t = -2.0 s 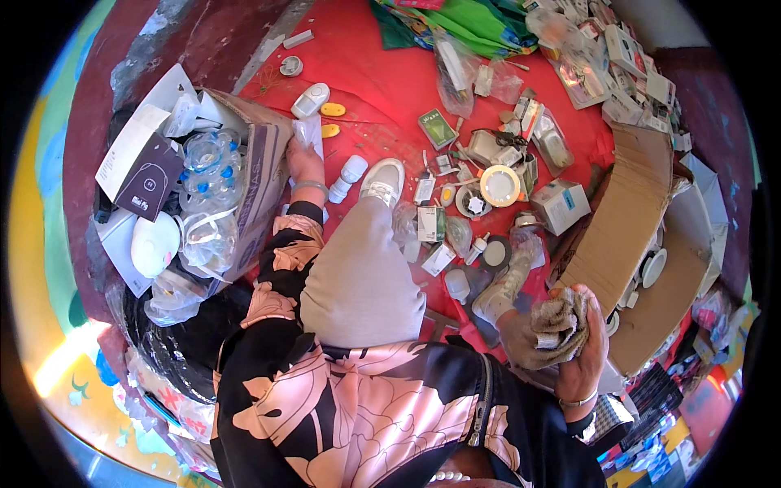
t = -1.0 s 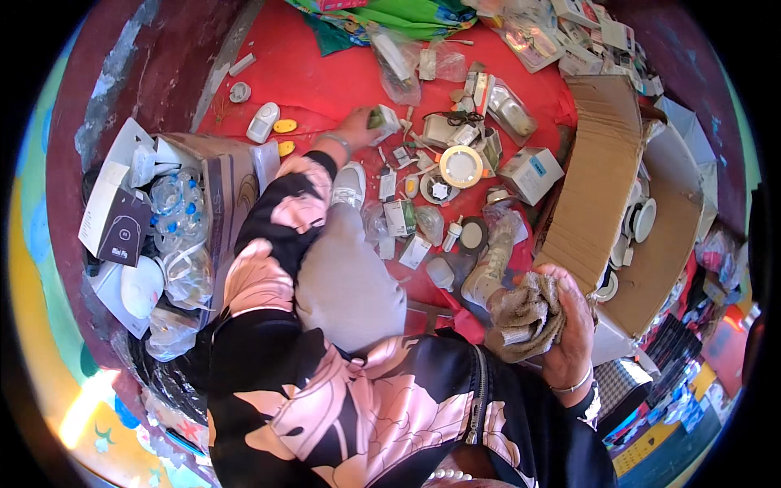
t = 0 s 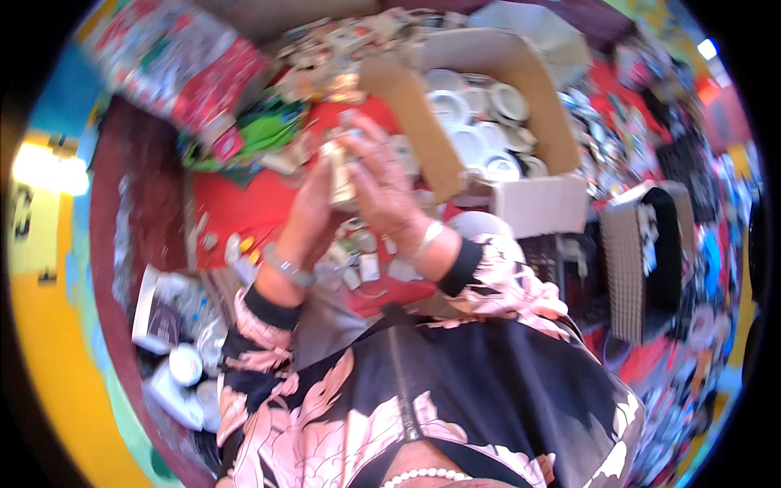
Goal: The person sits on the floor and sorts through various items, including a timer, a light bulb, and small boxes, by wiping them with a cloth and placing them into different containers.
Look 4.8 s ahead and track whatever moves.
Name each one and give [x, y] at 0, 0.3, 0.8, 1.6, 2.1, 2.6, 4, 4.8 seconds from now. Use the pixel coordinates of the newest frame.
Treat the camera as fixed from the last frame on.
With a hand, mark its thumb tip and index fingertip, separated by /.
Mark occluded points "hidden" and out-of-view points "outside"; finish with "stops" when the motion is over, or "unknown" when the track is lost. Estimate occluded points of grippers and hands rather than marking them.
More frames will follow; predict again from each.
grey-brown wiping cloth: [350, 132] [379, 144] [376, 142] [372, 139] [380, 157] [389, 177] [411, 139] [421, 127]
small green and white box: [338, 173] [393, 199] [386, 184] [373, 176] [395, 150] [369, 164] [390, 182] [371, 161]
left hand: [323, 160]/[350, 155] [359, 175]/[382, 176] [350, 158]/[371, 154] [365, 175]/[355, 151] [380, 169]/[365, 139] [386, 174]/[360, 146] [397, 198]/[386, 155] [402, 188]/[360, 131]
right hand: [345, 171]/[342, 141] [384, 136]/[381, 143] [377, 128]/[372, 130] [369, 145]/[375, 144] [373, 138]/[372, 133] [377, 129]/[369, 126] [421, 114]/[399, 124] [437, 97]/[402, 102]

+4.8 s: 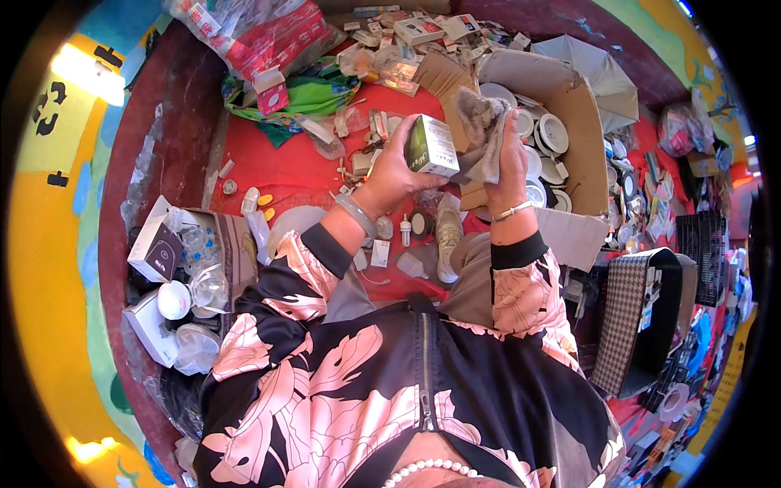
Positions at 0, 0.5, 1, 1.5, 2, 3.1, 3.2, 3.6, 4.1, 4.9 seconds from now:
grey-brown wiping cloth: [482, 132] [442, 171] [444, 210] [424, 151] [427, 157] [442, 128] [489, 171] [598, 308] [633, 379] [633, 371]
small green and white box: [431, 146] [442, 209] [429, 179] [404, 141] [407, 141] [384, 124] [405, 131] [580, 217] [650, 356] hidden
left hand: [447, 182]/[423, 117] [446, 221]/[445, 163] [434, 198]/[424, 144] [387, 133]/[411, 125] [386, 127]/[419, 129] [361, 114]/[386, 110] [394, 125]/[412, 119] [531, 211]/[524, 173] [453, 192]/[455, 190] [430, 226]/[427, 221]
right hand: [505, 109]/[471, 103] [451, 138]/[441, 149] [445, 139]/[431, 148] [433, 120]/[419, 106] [436, 119]/[428, 108] [452, 120]/[450, 111] [430, 158]/[456, 115] [568, 245]/[601, 219] [647, 361]/[656, 358] [610, 350]/[623, 334]

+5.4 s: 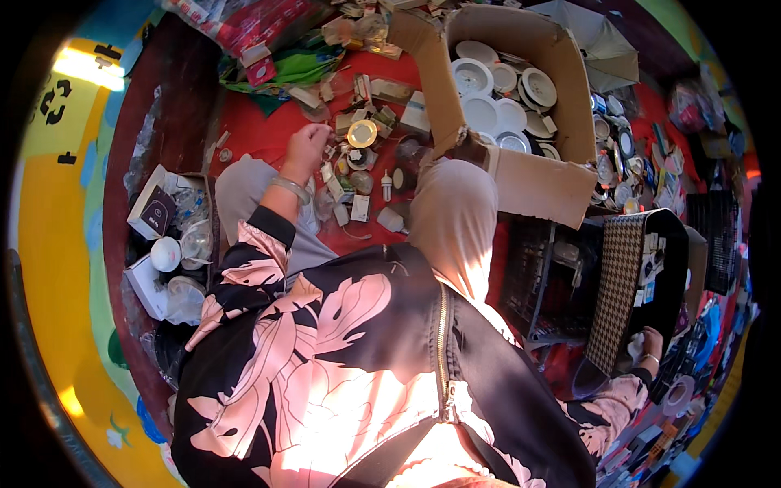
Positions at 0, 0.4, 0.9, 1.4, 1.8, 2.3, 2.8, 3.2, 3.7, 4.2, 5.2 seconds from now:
grey-brown wiping cloth: [636, 348] [576, 218] [634, 304] [657, 354] [628, 301] hidden hidden hidden hidden [631, 327] [362, 203]
white light bulb: hidden hidden hidden hidden hidden hidden hidden hidden hidden [640, 291] [115, 199]
left hand: [327, 127]/[332, 133] [312, 121]/[316, 129] [332, 152]/[337, 156] [329, 159]/[332, 161] [326, 154]/[326, 160] [324, 163]/[326, 166] [329, 164]/[330, 168] [330, 167]/[331, 171] [331, 170]/[331, 176] [350, 165]/[349, 170] [315, 151]/[327, 114]
right hand: [642, 332]/[640, 327] [592, 177]/[585, 169] [376, 190]/[371, 181] [678, 331]/[677, 320] [633, 287]/[633, 283] [616, 288]/[617, 282] [614, 288]/[615, 290] [609, 282]/[609, 284] [606, 283]/[607, 287] [641, 300]/[650, 290] [359, 120]/[333, 147]

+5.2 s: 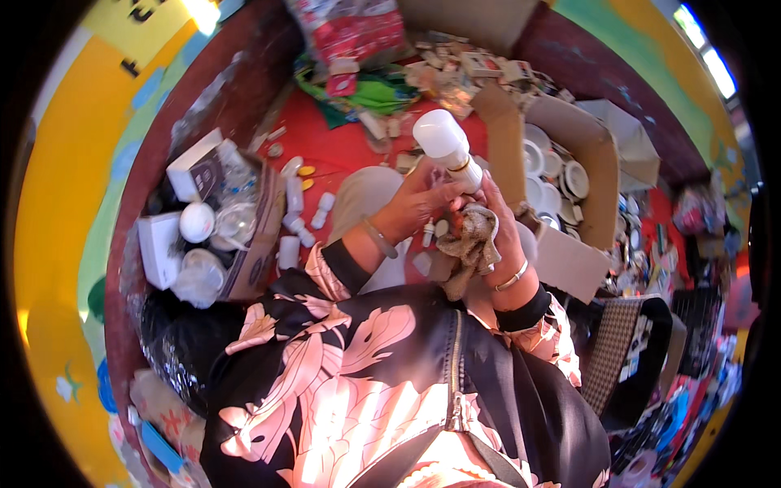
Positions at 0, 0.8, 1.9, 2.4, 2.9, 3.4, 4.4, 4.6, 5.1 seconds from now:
grey-brown wiping cloth: [470, 244] [468, 221] [464, 212] [481, 210] [487, 206] [485, 203] [485, 206] stops
white light bulb: [444, 144] [302, 225] hidden hidden [325, 183] stops
round gold-rimmed downlight: [420, 178] [420, 178] [420, 178] [420, 178] [424, 187] [394, 167] [354, 181] stops
left hand: [463, 190]/[470, 163] [317, 243]/[308, 245] [317, 187]/[312, 189] [419, 172]/[407, 160] [418, 194]/[407, 185] [386, 168]/[385, 168] [349, 189]/[344, 192] [365, 174]/[352, 173] [406, 178]/[401, 159]
right hand: [489, 178]/[460, 190] [472, 165]/[460, 169] [486, 168]/[472, 175] [501, 169]/[488, 173] [503, 174]/[489, 179] [497, 175]/[485, 179] [498, 176]/[487, 181] [501, 181]/[490, 186] [501, 184]/[491, 190]

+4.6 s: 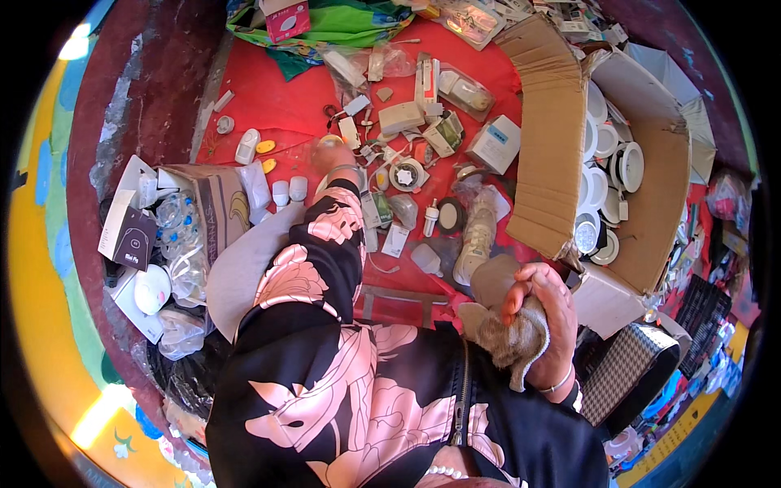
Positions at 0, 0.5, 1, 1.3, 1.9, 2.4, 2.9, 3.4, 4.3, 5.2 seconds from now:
grey-brown wiping cloth: [509, 334] [512, 329] [505, 330] [505, 332] [517, 295] [431, 264] [426, 217] [470, 236] [500, 207] [512, 247]
white rectangular device with black cord: [400, 118] [405, 117] [372, 109] [371, 93] [327, 71] [134, 56] [149, 37] outside [545, 134] [543, 171]
left hand: [338, 142]/[321, 142] [396, 136]/[387, 109] [368, 115]/[373, 111] [351, 97]/[369, 89] [294, 65]/[395, 54] [168, 46]/outside [161, 45]/outside [347, 35]/outside [472, 126]/[481, 63] [452, 158]/[472, 83]
right hand: [543, 270]/[521, 274] [541, 269]/[521, 275] [535, 271]/[514, 278] [534, 272]/[513, 278] [554, 269]/[543, 255] [443, 181]/[425, 176] [481, 121]/[470, 115] [488, 153]/[461, 132] [566, 123]/[531, 114] [539, 195]/[534, 118]

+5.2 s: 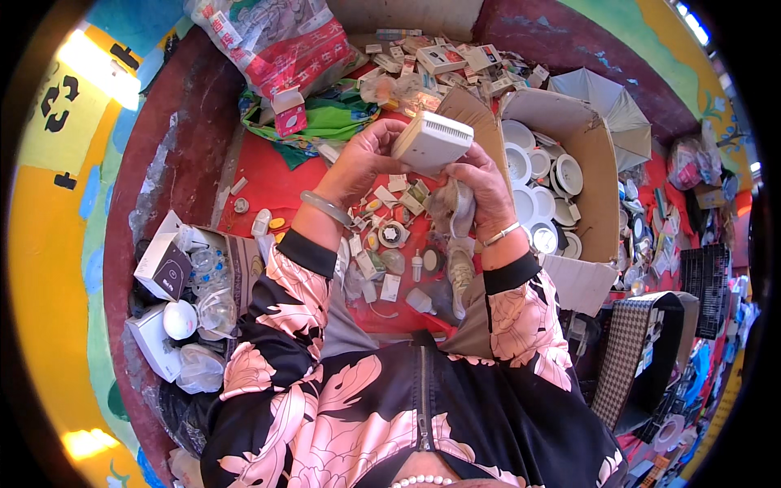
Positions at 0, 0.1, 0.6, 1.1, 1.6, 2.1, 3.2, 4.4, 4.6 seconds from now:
grey-brown wiping cloth: [451, 207] [451, 208] [453, 208] [454, 207] [451, 221] [445, 215] [452, 214] [451, 219] [443, 224]
white rectangular device with black cord: [432, 143] [430, 145] [429, 142] [416, 148] [402, 151] [403, 156] [425, 155] [255, 201] [274, 236]
left hand: [407, 167]/[410, 131] [405, 170]/[411, 131] [403, 170]/[410, 130] [386, 128]/[390, 124] [371, 111]/[384, 126] [374, 118]/[394, 137] [402, 127]/[409, 164] [241, 216]/[249, 214] [267, 249]/[271, 251]
right hand: [452, 170]/[442, 138] [450, 171]/[441, 137] [453, 165]/[444, 135] [454, 151]/[444, 147] [435, 173]/[435, 137] [434, 167]/[437, 135] [462, 141]/[453, 164] [436, 164]/[426, 169] [427, 174]/[420, 176]

